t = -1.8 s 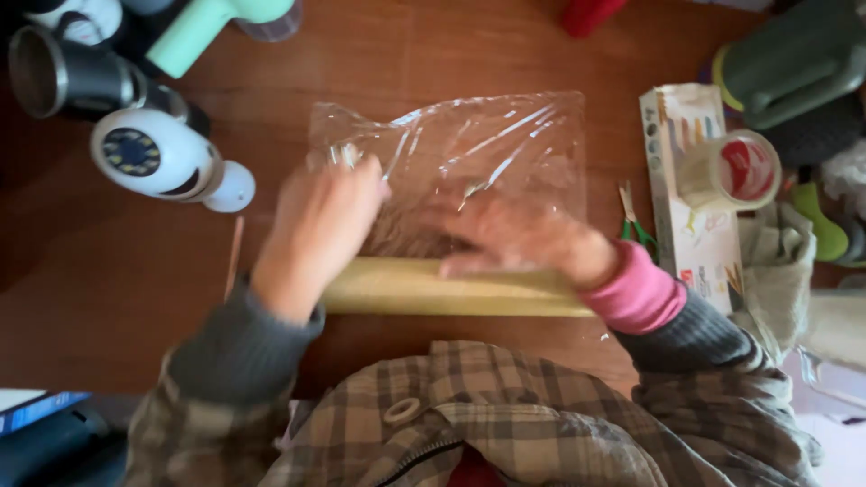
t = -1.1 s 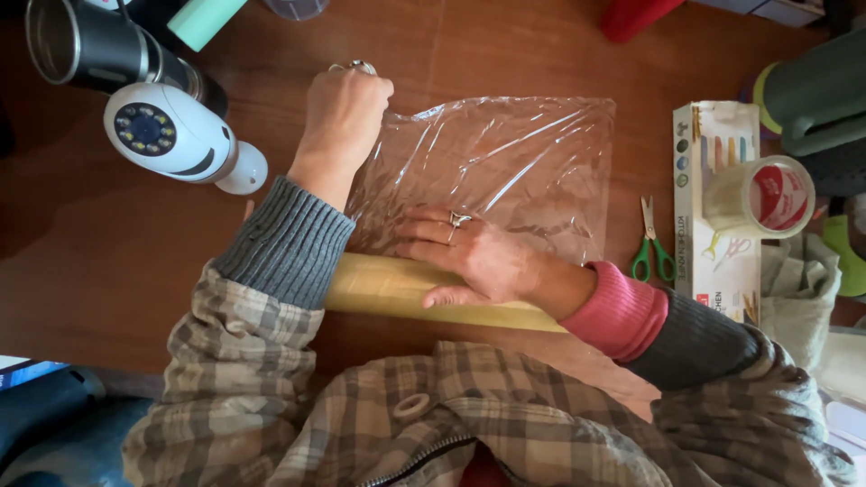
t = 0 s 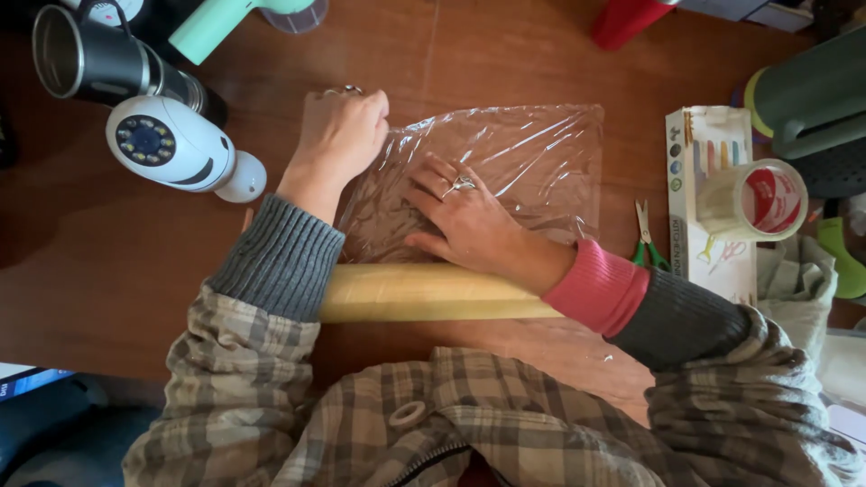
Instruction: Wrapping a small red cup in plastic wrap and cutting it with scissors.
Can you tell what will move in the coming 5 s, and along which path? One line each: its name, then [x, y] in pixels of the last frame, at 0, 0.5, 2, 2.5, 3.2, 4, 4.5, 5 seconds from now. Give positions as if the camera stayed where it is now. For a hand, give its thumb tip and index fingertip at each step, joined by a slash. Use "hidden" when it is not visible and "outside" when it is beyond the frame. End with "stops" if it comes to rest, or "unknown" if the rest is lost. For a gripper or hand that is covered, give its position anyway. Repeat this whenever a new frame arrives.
clear sheet of plastic wrap: [467, 183] [479, 201] [477, 207] stops
left hand: [379, 114]/[375, 117] [359, 119]/[358, 125] [384, 114]/[372, 124] [402, 133]/[390, 134] [404, 154]/[399, 154] [400, 133]/[393, 129] [409, 126]/[401, 118] [412, 126]/[414, 100]
right hand: [412, 239]/[406, 188] [404, 236]/[395, 177] [409, 236]/[410, 164] stops

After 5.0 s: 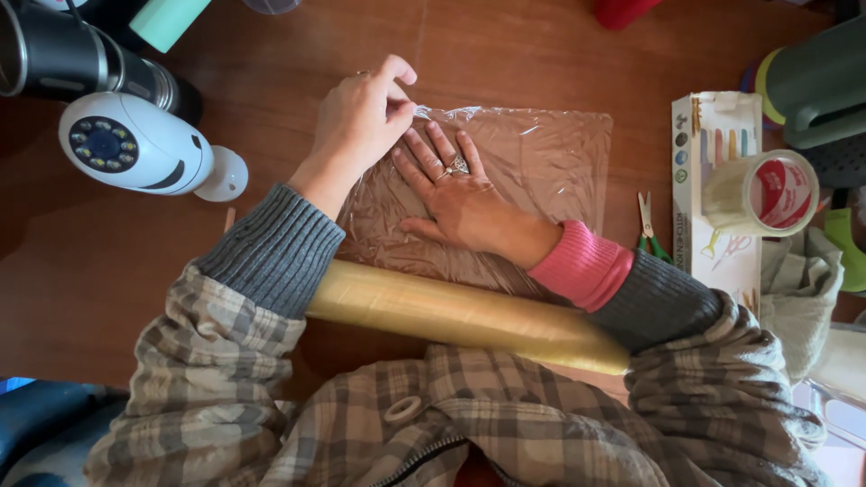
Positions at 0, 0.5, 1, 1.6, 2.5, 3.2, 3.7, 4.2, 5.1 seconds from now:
clear sheet of plastic wrap: [474, 193] [473, 191] [465, 190] [457, 189] [444, 184] [439, 195] [457, 188] [457, 188] [456, 178]
left hand: [404, 108]/[406, 80] [408, 91]/[412, 69] [414, 90]/[421, 75] [399, 106]/[394, 80] [352, 72]/[335, 71] [322, 54]/[313, 50] [371, 48]/[370, 28] [425, 344]/[433, 278] [420, 327]/[438, 268]
right hand: [403, 225]/[401, 150] [413, 225]/[402, 151] [443, 124]/[443, 58] [470, 94]/[469, 92] [502, 77]/[515, 78] [524, 54]/[522, 47] [434, 307]/[396, 234] [508, 353]/[498, 304] [429, 200]/[407, 138]

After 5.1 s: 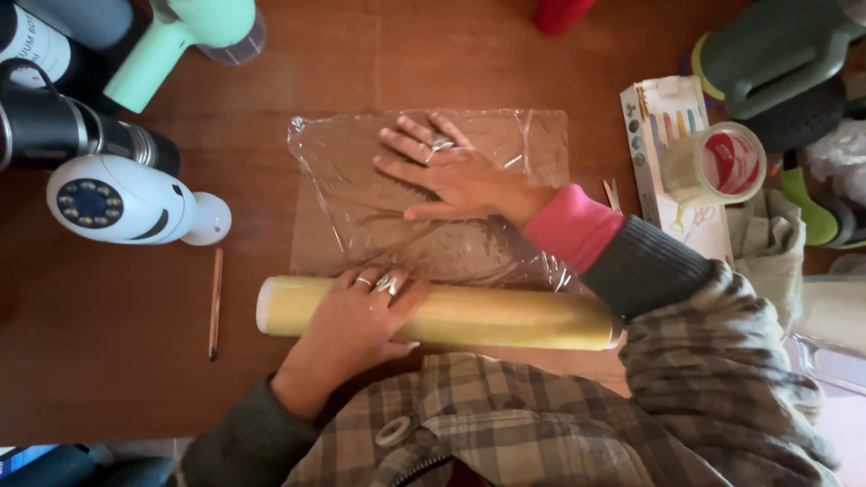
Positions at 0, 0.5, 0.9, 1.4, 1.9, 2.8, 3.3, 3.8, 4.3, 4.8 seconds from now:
yellowish roll of plastic wrap: [438, 314] [425, 303] [419, 303] [427, 307] [421, 310] [421, 316] stops
clear sheet of plastic wrap: [430, 196] [421, 181] [421, 178] [429, 180] [429, 180] [429, 180] [429, 180] [422, 177] [422, 182] [421, 184]
green-handled scissors: [613, 200] [613, 200] [613, 200] [613, 200] [629, 222] [613, 275] [624, 295] [629, 301] [623, 298] [617, 296]
left hand: [413, 345]/[424, 285] [399, 325]/[413, 265] [399, 327]/[408, 265] [442, 338]/[419, 276] [428, 350]/[427, 275] [458, 332]/[476, 276] [484, 350]/[482, 278] [570, 227]/[561, 230] [568, 221]/[557, 228] [568, 228]/[563, 230]
right hand: [407, 220]/[380, 163] [391, 181]/[366, 120] [387, 167]/[361, 109] [533, 118]/[509, 89] [634, 261]/[639, 239] [619, 313]/[622, 297] [644, 323]/[653, 327] [645, 331]/[655, 330] [642, 331]/[658, 329] [642, 326]/[646, 327]

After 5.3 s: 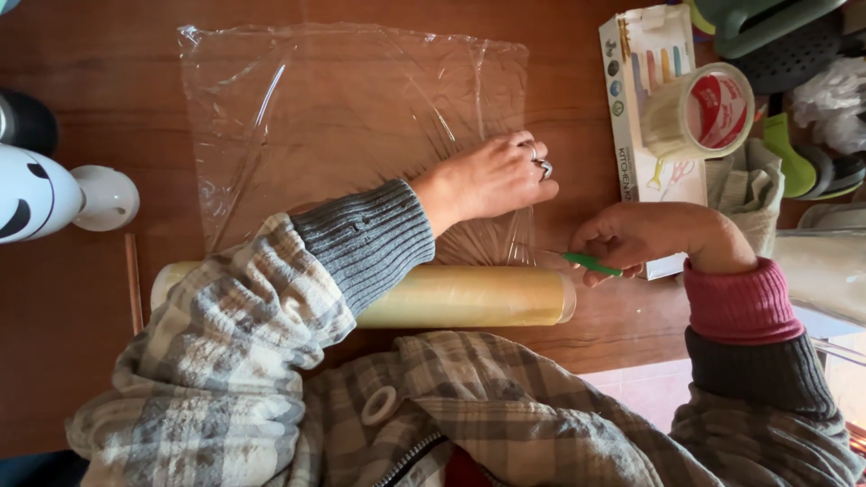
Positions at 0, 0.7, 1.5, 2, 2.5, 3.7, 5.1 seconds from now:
yellowish roll of plastic wrap: [372, 300] [372, 300] [372, 300] [372, 300] [377, 304] [376, 299] [345, 315]
green-handled scissors: [568, 257] [538, 249] [483, 244] [468, 247] [471, 245] [440, 243] [368, 241]
left hand: [534, 181]/[527, 183] [540, 179]/[538, 183] [548, 161]/[541, 167] [571, 157]/[558, 118] [405, 344]/[399, 270] [407, 332]/[399, 268] [389, 310]/[382, 309]
right hand: [600, 276]/[588, 279] [562, 279]/[565, 265] [507, 270]/[510, 259] [493, 271]/[491, 258] [500, 272]/[494, 259] [472, 270]/[463, 255] [405, 263]/[406, 247]

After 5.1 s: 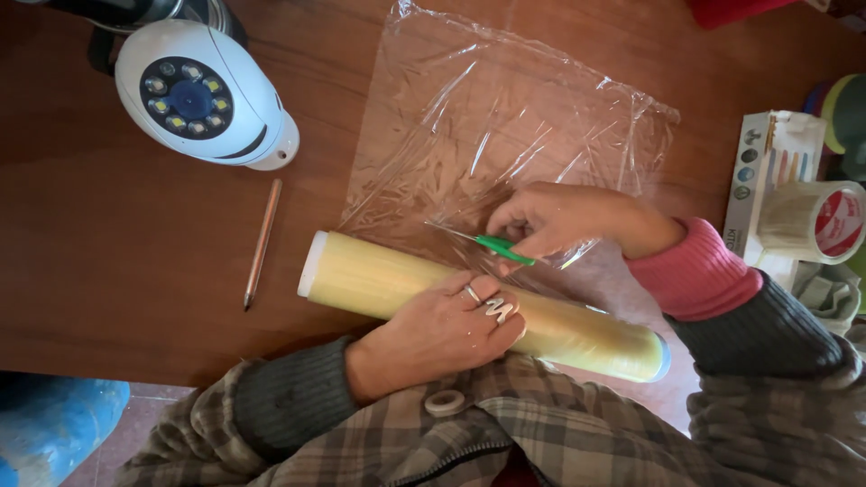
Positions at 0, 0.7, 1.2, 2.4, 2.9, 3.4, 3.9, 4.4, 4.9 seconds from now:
yellowish roll of plastic wrap: [476, 310] [476, 310] [470, 309] [483, 310] [491, 313] [508, 307] [487, 298] [427, 276] [206, 296]
green-handled scissors: [482, 241] [437, 227] [397, 218] [422, 212] [708, 240] [746, 269] stops
left hand: [519, 318]/[504, 315] [519, 319]/[504, 318] [519, 317]/[504, 321] [528, 326]/[512, 320] [496, 349]/[510, 306] [499, 340]/[504, 298] [450, 321]/[521, 265] [436, 309]/[475, 249] [268, 297]/[248, 232]
right hand: [508, 273]/[506, 257] [471, 258]/[474, 246] [438, 250]/[442, 242] [446, 251]/[445, 220] [656, 247]/[703, 228] [647, 335]/[649, 279] [614, 365]/[648, 296] [583, 322]/[647, 266] [598, 309]/[667, 264]

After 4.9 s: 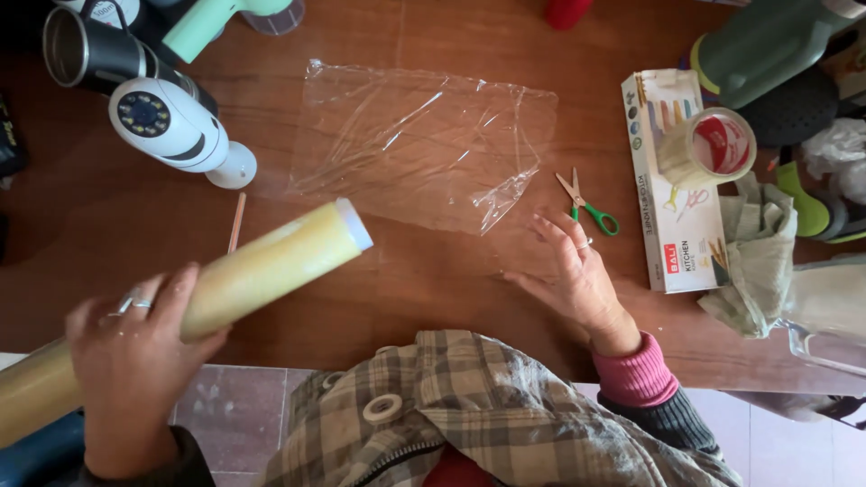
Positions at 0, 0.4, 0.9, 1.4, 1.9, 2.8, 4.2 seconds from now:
yellowish roll of plastic wrap: [162, 321] [122, 334] [82, 374] [61, 291] [79, 242] [146, 245] [146, 245]
clear sheet of plastic wrap: [422, 146] [422, 146] [422, 146] [422, 146] [422, 146] [423, 151] [414, 180]
left hand: [218, 320]/[187, 264] [180, 321]/[144, 272] [132, 402]/[87, 389] [103, 286]/[33, 304] [108, 226]/[39, 233] [450, 197]/[442, 144] [432, 231]/[419, 171]
right hand: [509, 278]/[536, 217] [523, 263]/[539, 212] [523, 259]/[542, 209] [515, 255]/[536, 205] [529, 236]/[528, 213] [526, 196]/[528, 196] [482, 250]/[478, 197]

